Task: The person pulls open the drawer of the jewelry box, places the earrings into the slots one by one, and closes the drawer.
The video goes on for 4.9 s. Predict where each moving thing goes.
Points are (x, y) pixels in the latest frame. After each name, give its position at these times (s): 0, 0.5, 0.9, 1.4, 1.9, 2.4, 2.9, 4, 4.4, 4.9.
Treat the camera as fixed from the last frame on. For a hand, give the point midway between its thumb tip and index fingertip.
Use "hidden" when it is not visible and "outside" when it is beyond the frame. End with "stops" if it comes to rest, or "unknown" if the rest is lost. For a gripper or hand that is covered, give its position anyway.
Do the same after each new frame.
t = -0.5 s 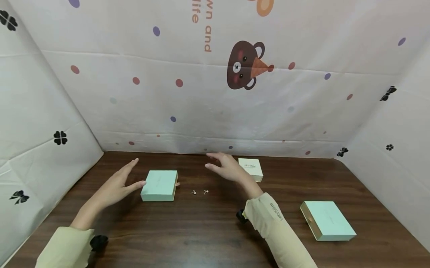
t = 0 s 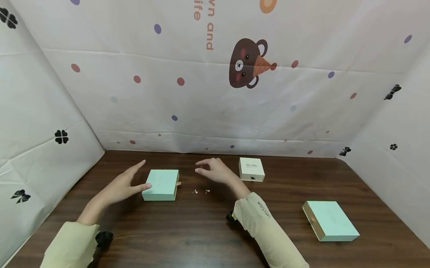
left hand: (146, 174) (152, 179) (153, 180) (156, 180) stops
right hand: (196, 168) (187, 176) (183, 180) (178, 184) (178, 185) (178, 186) (180, 187) (186, 186) (188, 187) (191, 187)

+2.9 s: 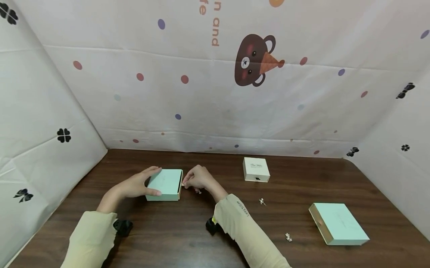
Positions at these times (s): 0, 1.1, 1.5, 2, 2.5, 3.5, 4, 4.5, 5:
right hand: (184, 187) (190, 186) (192, 187) (195, 187) (198, 187) (202, 187) (204, 187) (203, 189) (203, 192)

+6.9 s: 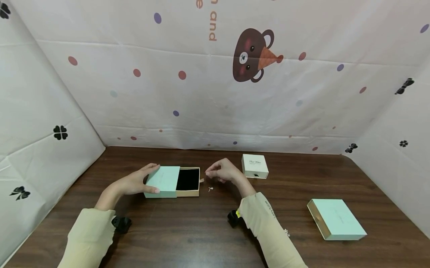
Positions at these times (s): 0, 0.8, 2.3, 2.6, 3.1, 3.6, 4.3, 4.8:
small silver stud earring: (206, 174) (205, 176) (194, 173) (192, 174) (188, 176) stops
right hand: (207, 176) (205, 177) (193, 173) (192, 174) (188, 176) stops

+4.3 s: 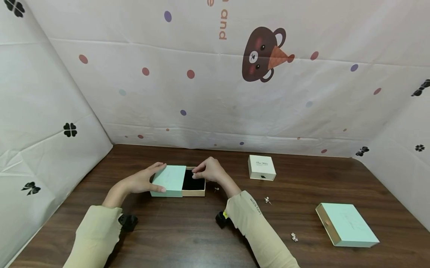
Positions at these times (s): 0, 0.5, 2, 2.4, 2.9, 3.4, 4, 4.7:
right hand: (192, 176) (193, 178) (206, 174) (212, 176) (216, 181) (218, 187) (216, 191) (218, 192)

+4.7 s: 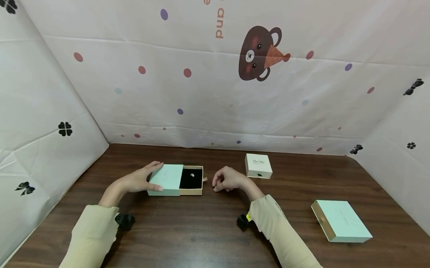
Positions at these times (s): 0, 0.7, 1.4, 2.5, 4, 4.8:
small silver stud earring: (214, 188) (210, 184) (211, 179) (201, 178) (191, 182) (191, 183)
right hand: (215, 190) (211, 186) (210, 181) (201, 179) (190, 185) (191, 185)

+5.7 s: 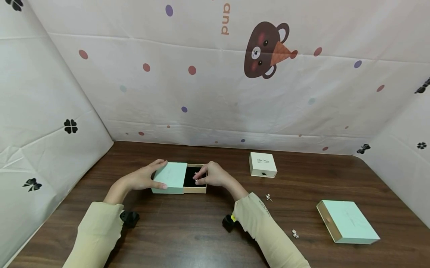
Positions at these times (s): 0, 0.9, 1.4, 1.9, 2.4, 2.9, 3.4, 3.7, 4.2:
right hand: (195, 183) (207, 173) (209, 174) (208, 176) (206, 177) (202, 177) (199, 177) (197, 177) (194, 177)

